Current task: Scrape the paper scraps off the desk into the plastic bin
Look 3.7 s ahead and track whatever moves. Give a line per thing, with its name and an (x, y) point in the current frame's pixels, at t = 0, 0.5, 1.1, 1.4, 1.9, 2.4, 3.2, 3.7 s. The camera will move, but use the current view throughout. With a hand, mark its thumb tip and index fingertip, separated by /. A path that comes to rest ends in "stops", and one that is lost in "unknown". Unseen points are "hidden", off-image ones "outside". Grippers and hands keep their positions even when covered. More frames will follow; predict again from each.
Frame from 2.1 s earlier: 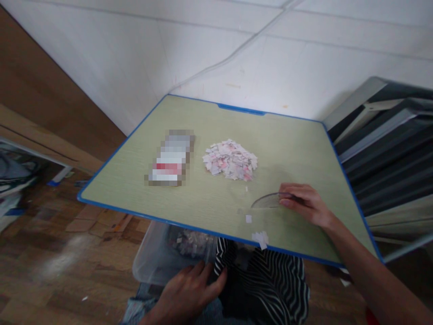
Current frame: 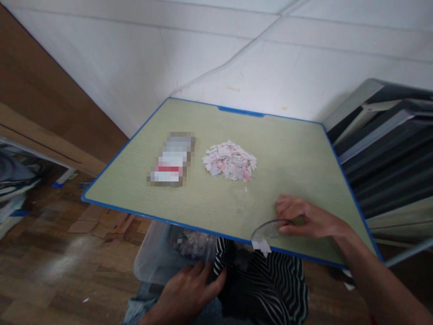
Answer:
clear plastic protractor: (271, 229) (274, 233) (262, 191) (246, 197) (201, 208) (192, 221) (263, 201) (284, 247)
left hand: (200, 287)/(224, 272) (201, 285)/(225, 271) (206, 287)/(226, 271) (211, 288)/(228, 270) (216, 287)/(228, 271) (216, 286)/(229, 269) (213, 284)/(228, 268) (209, 280)/(227, 266)
right hand: (277, 230)/(293, 234) (282, 234)/(297, 237) (269, 195)/(280, 207) (252, 203)/(264, 216) (209, 213)/(217, 222) (200, 222)/(209, 229) (273, 203)/(274, 210) (292, 250)/(288, 252)

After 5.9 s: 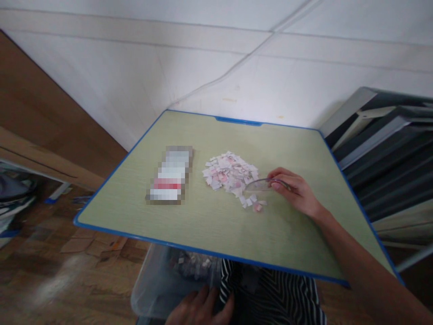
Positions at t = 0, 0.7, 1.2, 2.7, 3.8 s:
clear plastic protractor: (262, 186) (272, 187) (269, 200) (284, 198) (280, 209)
pink paper scrap: (258, 208) (256, 205) (250, 217) stops
right hand: (274, 184)/(273, 192) (277, 185)/(275, 193) (275, 195)/(272, 201) (286, 196)/(286, 202) (281, 203)/(283, 209)

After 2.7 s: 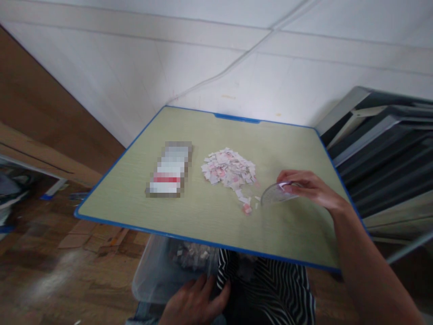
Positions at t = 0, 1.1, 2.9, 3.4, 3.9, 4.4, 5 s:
clear plastic protractor: (279, 192) (276, 203) (268, 192) (271, 195) (265, 195) (267, 202) (273, 203)
right hand: (282, 190)/(281, 196) (276, 196)/(278, 203) (278, 191)/(275, 196) (279, 194)/(283, 203) (275, 195)/(273, 201) (274, 200)/(275, 208) (276, 197)/(279, 207)

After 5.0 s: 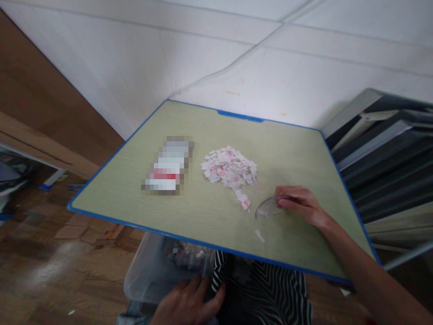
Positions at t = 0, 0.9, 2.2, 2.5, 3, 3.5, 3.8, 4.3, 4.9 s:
clear plastic protractor: (273, 206) (264, 200) (263, 193) (261, 193) (268, 198) (267, 194) (262, 193) (278, 192) (271, 187)
pink paper scrap: (246, 204) (239, 212) (239, 216) stops
right hand: (277, 200)/(280, 210) (274, 199)/(269, 203) (274, 193)/(271, 199) (273, 193)/(267, 197) (277, 196)/(277, 205) (275, 193)/(272, 199) (273, 194)/(268, 198) (288, 188)/(285, 195) (284, 186)/(281, 192)

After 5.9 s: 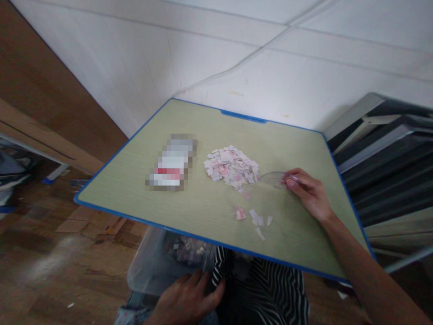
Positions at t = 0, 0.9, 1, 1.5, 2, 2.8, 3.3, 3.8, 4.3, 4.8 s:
clear plastic protractor: (276, 180) (273, 180) (271, 183) (271, 183) (275, 185) (282, 184) (279, 195) (279, 195) (273, 192) (273, 193)
right hand: (287, 182)/(282, 186) (283, 182)/(278, 187) (281, 185)/(277, 188) (282, 184)/(277, 188) (283, 183)/(281, 190) (290, 182)/(290, 190) (286, 189)/(286, 197) (288, 190)/(287, 198) (282, 191)/(280, 197) (283, 191)/(283, 199)

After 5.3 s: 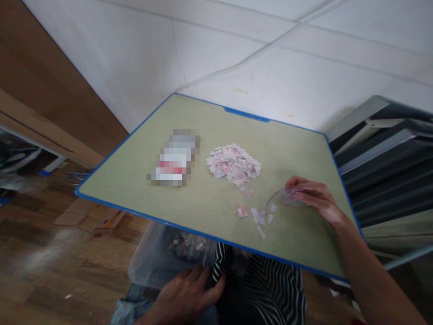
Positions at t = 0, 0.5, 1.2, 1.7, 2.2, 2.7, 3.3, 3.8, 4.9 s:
clear plastic protractor: (283, 199) (267, 205) (273, 197) (286, 205) (272, 189) (274, 208) (273, 191) (273, 192) (278, 202)
pink paper scrap: (242, 211) (242, 211) (249, 207) (260, 212) (251, 195) stops
right hand: (294, 194)/(289, 198) (279, 203)/(275, 209) (282, 196)/(282, 203) (290, 200)/(294, 208) (284, 191)/(279, 195) (281, 202)/(281, 210) (283, 190)/(281, 195) (284, 192)/(282, 197) (286, 198)/(286, 201)

